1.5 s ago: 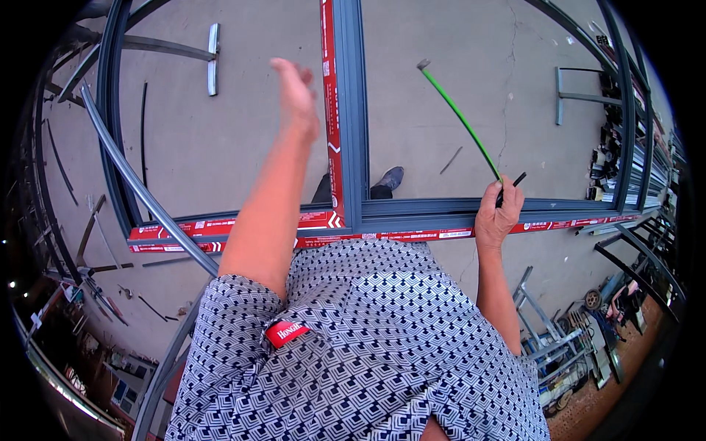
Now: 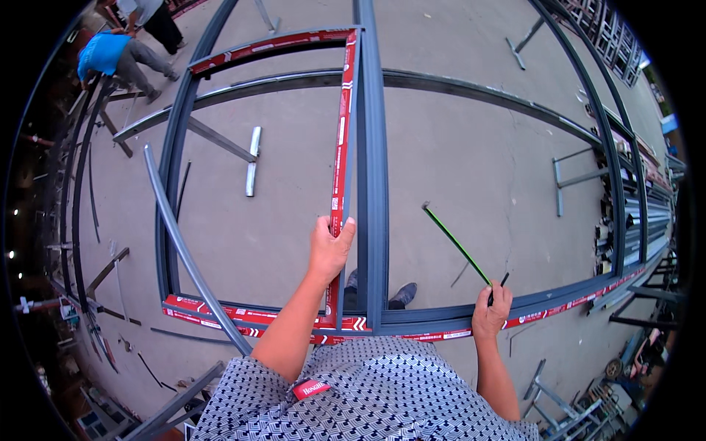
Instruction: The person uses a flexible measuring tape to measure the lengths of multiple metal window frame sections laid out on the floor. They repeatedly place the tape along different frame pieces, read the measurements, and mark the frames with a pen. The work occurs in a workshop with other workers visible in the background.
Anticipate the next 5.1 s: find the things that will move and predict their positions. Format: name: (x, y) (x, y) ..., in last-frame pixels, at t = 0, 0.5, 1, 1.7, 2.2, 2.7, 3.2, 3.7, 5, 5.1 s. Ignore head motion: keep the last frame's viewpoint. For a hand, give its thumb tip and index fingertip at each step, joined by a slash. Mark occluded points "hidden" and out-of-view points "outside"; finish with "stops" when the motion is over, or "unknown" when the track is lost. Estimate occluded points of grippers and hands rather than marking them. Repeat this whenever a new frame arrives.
green tape measure: (462, 249) (466, 242) (466, 238) (470, 239) (468, 239) (460, 246) (461, 249) (459, 246) (483, 312) (488, 313)
mitred metal profile with red film: (341, 176) (229, 214) (179, 269) (185, 260) (187, 257) (186, 257) (184, 255) stops
left hand: (353, 218)/(342, 225) (274, 246)/(259, 246) (211, 284)/(205, 288) (217, 283)/(205, 288) (220, 283)/(203, 286) (215, 283)/(200, 288) (212, 282)/(198, 285) (208, 280)/(190, 283) (365, 267)/(349, 249) (364, 266)/(347, 248)
right hand: (489, 289)/(490, 282) (490, 285)/(492, 277) (491, 283)/(494, 275) (493, 283)/(495, 276) (492, 283)/(494, 277) (487, 286)/(489, 281) (485, 287)/(487, 282) (485, 287)/(488, 281) (505, 331)/(511, 325) (507, 335)/(512, 330)

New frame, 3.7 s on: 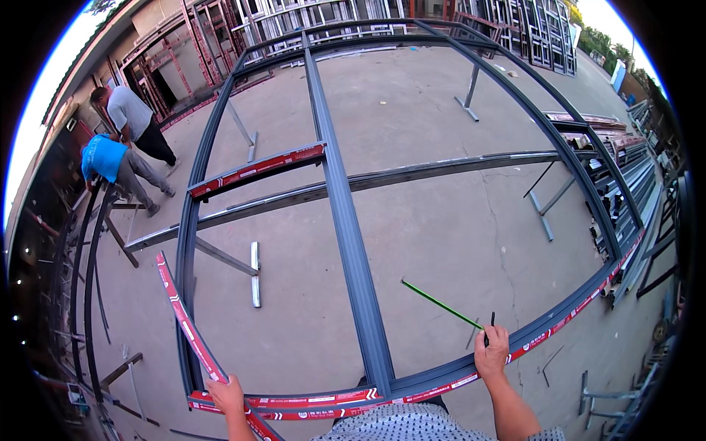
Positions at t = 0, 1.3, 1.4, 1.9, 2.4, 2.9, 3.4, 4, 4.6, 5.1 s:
green tape measure: (448, 308) (481, 353) (488, 353) (544, 331) (586, 298) (613, 291) (625, 261) (635, 240) (629, 240) (625, 241)
left hand: (228, 378)/(211, 380) (367, 347)/(350, 335) (366, 347)/(348, 335) (370, 314)/(351, 305) (590, 289)/(590, 281) (623, 294)/(618, 299) (624, 244)/(622, 250) (617, 221)/(616, 225) (620, 244)/(621, 247) (620, 247)/(619, 250)
right hand: (483, 333)/(484, 327) (514, 363)/(517, 355) (519, 365)/(522, 359) (554, 364)/(555, 361) (596, 328)/(596, 325) (620, 315)/(618, 314) (637, 292)/(637, 291) (651, 257)/(651, 256) (647, 235)/(646, 232) (642, 226)/(641, 223)

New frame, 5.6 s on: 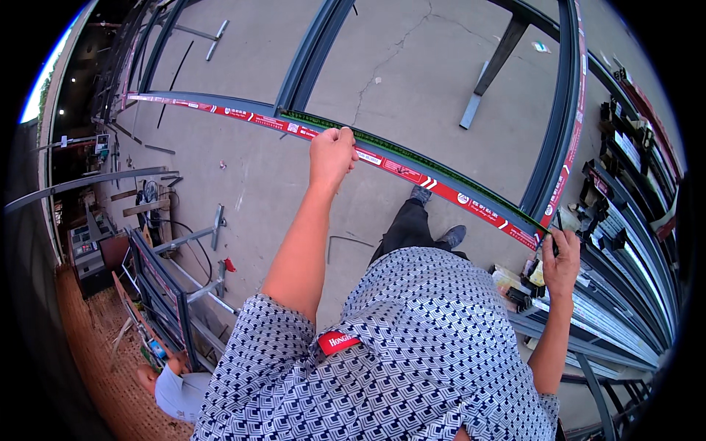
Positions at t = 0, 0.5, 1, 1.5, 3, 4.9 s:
green tape measure: (419, 159) (418, 157) (418, 160) (423, 165) (456, 178) (472, 179)
left hand: (349, 131)/(352, 144) (347, 128)/(349, 142) (345, 124)/(345, 139) (333, 128)/(332, 140) (302, 116)/(305, 126) (505, 225)/(511, 217)
right hand: (549, 239)/(553, 230) (549, 237)/(553, 230) (548, 239)/(551, 232) (545, 240)/(548, 233) (540, 229)/(542, 223) (536, 223)/(538, 219)

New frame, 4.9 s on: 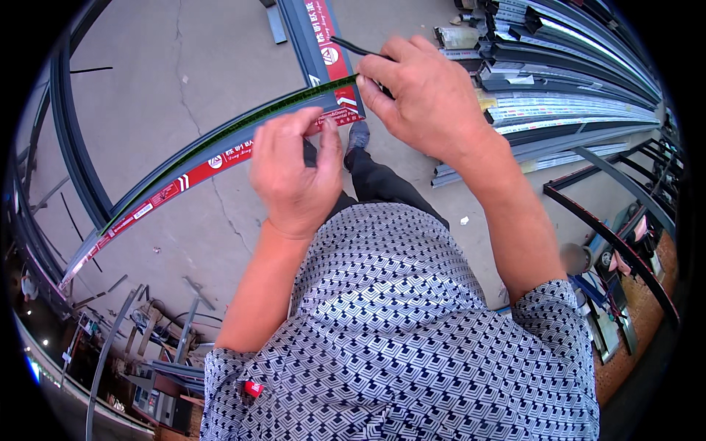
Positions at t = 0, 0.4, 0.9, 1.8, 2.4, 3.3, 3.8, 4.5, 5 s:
green tape measure: (237, 123) (312, 132) (283, 182) (278, 187) (272, 194) (278, 195) (281, 200) (267, 155) (241, 129)
left hand: (327, 124)/(317, 113) (309, 105)/(306, 93) (328, 110)/(341, 94) (328, 108)/(336, 94) (327, 106)/(334, 87) (340, 100)/(344, 86) (361, 68)/(360, 62) (211, 71)/(227, 60) (230, 147)/(216, 135)
right hand: (370, 83)/(373, 75) (382, 124)/(386, 115) (388, 163)/(391, 155) (392, 170)/(394, 162) (394, 175)/(395, 169) (392, 179)/(393, 172) (407, 182)/(408, 176) (448, 146)/(447, 137) (454, 94)/(452, 86)

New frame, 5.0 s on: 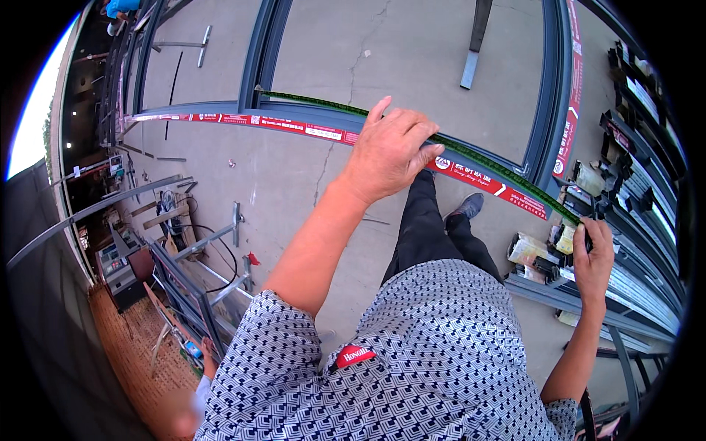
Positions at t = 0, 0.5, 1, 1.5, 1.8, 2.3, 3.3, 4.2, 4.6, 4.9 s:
green tape measure: (443, 141) (419, 137) (414, 136) (434, 146) (455, 150) (461, 149) (406, 134) (418, 141) (422, 143) (424, 141)
left hand: (437, 150)/(434, 131) (402, 130)/(397, 128) (393, 128)/(389, 127) (376, 126)/(375, 125) (377, 119)/(369, 118) (374, 117)/(366, 116) (230, 111)/(227, 111) (221, 104)/(223, 98) (223, 112)/(221, 99) (224, 111)/(220, 99)
right hand: (582, 230)/(583, 224) (569, 213)/(573, 207) (565, 213)/(568, 205) (557, 210)/(561, 204) (556, 205)/(559, 200) (555, 202)/(557, 195) (561, 205)/(565, 198) (557, 204)/(561, 197) stops

